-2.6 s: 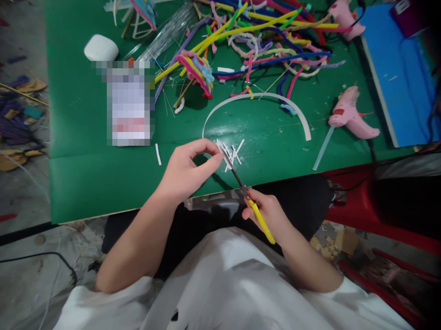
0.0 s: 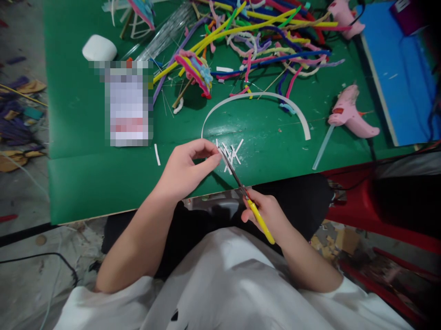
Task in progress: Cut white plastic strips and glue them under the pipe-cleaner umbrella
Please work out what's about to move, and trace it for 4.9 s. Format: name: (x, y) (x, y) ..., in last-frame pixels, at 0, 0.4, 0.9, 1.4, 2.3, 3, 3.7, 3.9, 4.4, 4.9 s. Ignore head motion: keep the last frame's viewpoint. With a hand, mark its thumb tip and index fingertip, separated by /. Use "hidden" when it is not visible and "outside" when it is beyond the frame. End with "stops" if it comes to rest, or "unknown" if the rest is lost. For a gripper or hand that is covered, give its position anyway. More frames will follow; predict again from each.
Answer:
yellow and red handled scissors: (245, 193) (245, 193) (245, 194) (245, 194) (245, 194) (246, 196) (246, 195) (246, 195) (246, 195) (259, 188)
left hand: (222, 157)/(219, 158) (222, 158)/(220, 159) (222, 157)/(219, 159) (222, 157)/(219, 159) (221, 154)/(218, 157) (224, 158)/(221, 161) (225, 158)/(222, 162) (226, 157)/(222, 162) (225, 158)/(222, 162) (214, 151)/(212, 154)
right hand: (234, 210)/(250, 209) (232, 210)/(250, 210) (232, 209)/(251, 210) (232, 210)/(250, 211) (231, 210)/(251, 209) (231, 217)/(249, 210) (234, 211)/(251, 211) (235, 210)/(252, 210) (235, 209)/(254, 211) (248, 203)/(258, 205)

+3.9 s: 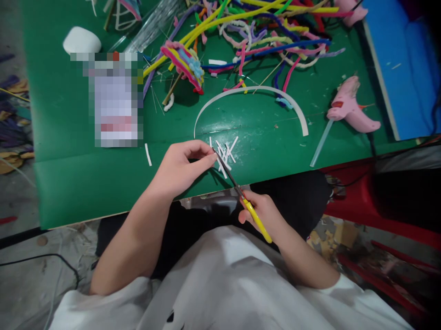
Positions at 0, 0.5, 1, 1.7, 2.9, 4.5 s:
yellow and red handled scissors: (241, 194) (242, 194) (256, 188) (293, 137) (305, 144) (305, 144)
pink hot glue gun: (348, 106) (348, 106) (348, 106) (348, 106) (348, 105) outside
pink-rimmed pipe-cleaner umbrella: (184, 65) (184, 65) (184, 65) (184, 65) (181, 65) (148, 45)
white plastic strip: (220, 163) (221, 164) (211, 159) (207, 157) (199, 159) (199, 159)
left hand: (218, 157)/(215, 162) (218, 157)/(215, 162) (205, 150)/(204, 153) (202, 152)/(204, 155) (175, 87)/(173, 88) (164, 77)/(169, 84)
right hand: (229, 210)/(248, 210) (230, 210)/(250, 210) (243, 203)/(254, 205) (270, 144)/(275, 133) (348, 120)/(356, 105) (419, 136)/(402, 120)

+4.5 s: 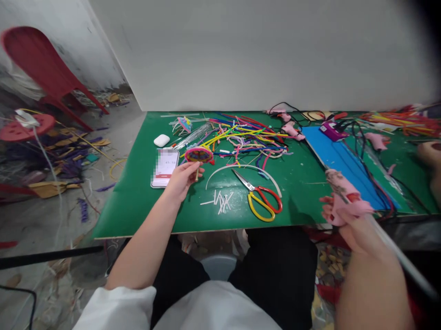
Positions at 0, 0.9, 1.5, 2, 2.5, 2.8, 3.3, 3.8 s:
pink hot glue gun: (346, 197) (263, 172) (264, 173) (258, 176) (272, 179) (305, 176) (303, 187) (336, 178)
pink-rimmed pipe-cleaner umbrella: (198, 156) (224, 174) (232, 178) (221, 187) (206, 178) (207, 180) (210, 183) (210, 182)
left hand: (201, 164)/(201, 164) (228, 186)/(227, 190) (219, 185)/(213, 182) (222, 183)/(220, 178) (208, 175)/(205, 170) (209, 176)/(207, 171) (213, 179)/(211, 175) (213, 179)/(211, 173)
right hand: (331, 205)/(329, 195) (240, 179)/(250, 169) (243, 178)/(253, 169) (236, 188)/(241, 177) (268, 187)/(254, 186) (296, 183)/(297, 188) (302, 193)/(312, 194) (348, 172)/(327, 189)

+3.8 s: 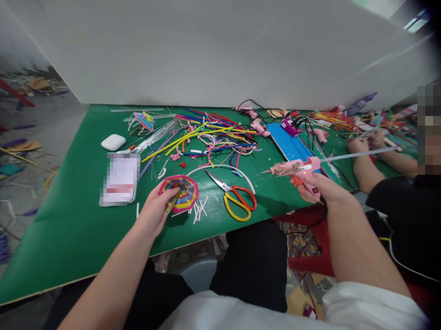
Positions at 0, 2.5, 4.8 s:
pink hot glue gun: (298, 172) (239, 209) hidden
left hand: (182, 188)/(180, 181) (172, 200)/(178, 184) (170, 197)/(176, 183)
right hand: (307, 167)/(292, 184) (218, 224)/(217, 225) unknown

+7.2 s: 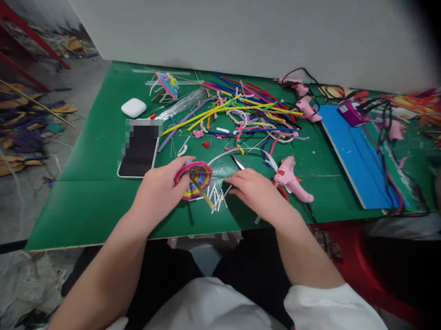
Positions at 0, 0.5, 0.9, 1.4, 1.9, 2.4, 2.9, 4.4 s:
pink-rimmed pipe-cleaner umbrella: (193, 180) (195, 180) (196, 181) (197, 181) (203, 186) (203, 188) (203, 188) (185, 176)
short white plastic strip: hidden hidden (221, 193) (227, 178) (215, 171) (219, 172) (220, 174) (185, 149)
left hand: (187, 175)/(194, 160) (189, 175)/(197, 163) (192, 174)/(200, 163) (192, 177)/(200, 164) (198, 180)/(207, 168) (200, 181)/(207, 169) (200, 181)/(207, 169) (184, 169)/(188, 157)
right hand: (235, 190)/(229, 184) (227, 191)/(229, 194) (225, 195)/(223, 196) (232, 180)/(228, 177) (219, 173)/(216, 171) (223, 173)/(218, 166) (225, 174)/(221, 174) (221, 189)/(213, 183)

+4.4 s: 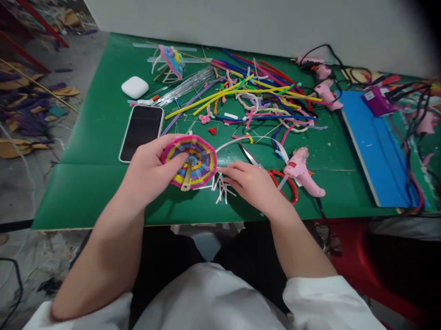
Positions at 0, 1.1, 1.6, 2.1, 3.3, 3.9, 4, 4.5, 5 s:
pink-rimmed pipe-cleaner umbrella: (189, 162) (213, 176) (216, 177) (216, 178) (217, 178) (219, 178) stops
short white plastic strip: (220, 175) (241, 171) (235, 171) (236, 171) (237, 170) (237, 171) stops
left hand: (188, 155)/(193, 142) (202, 172)/(210, 150) (203, 175)/(214, 152) (205, 174)/(215, 154) (206, 176)/(217, 155) (208, 176)/(218, 156) (209, 177)/(219, 156) stops
right hand: (226, 178)/(219, 172) (246, 177)/(247, 178) (241, 178)/(240, 182) (240, 177)/(241, 179) (242, 176)/(237, 176) (240, 176)/(235, 178) stops

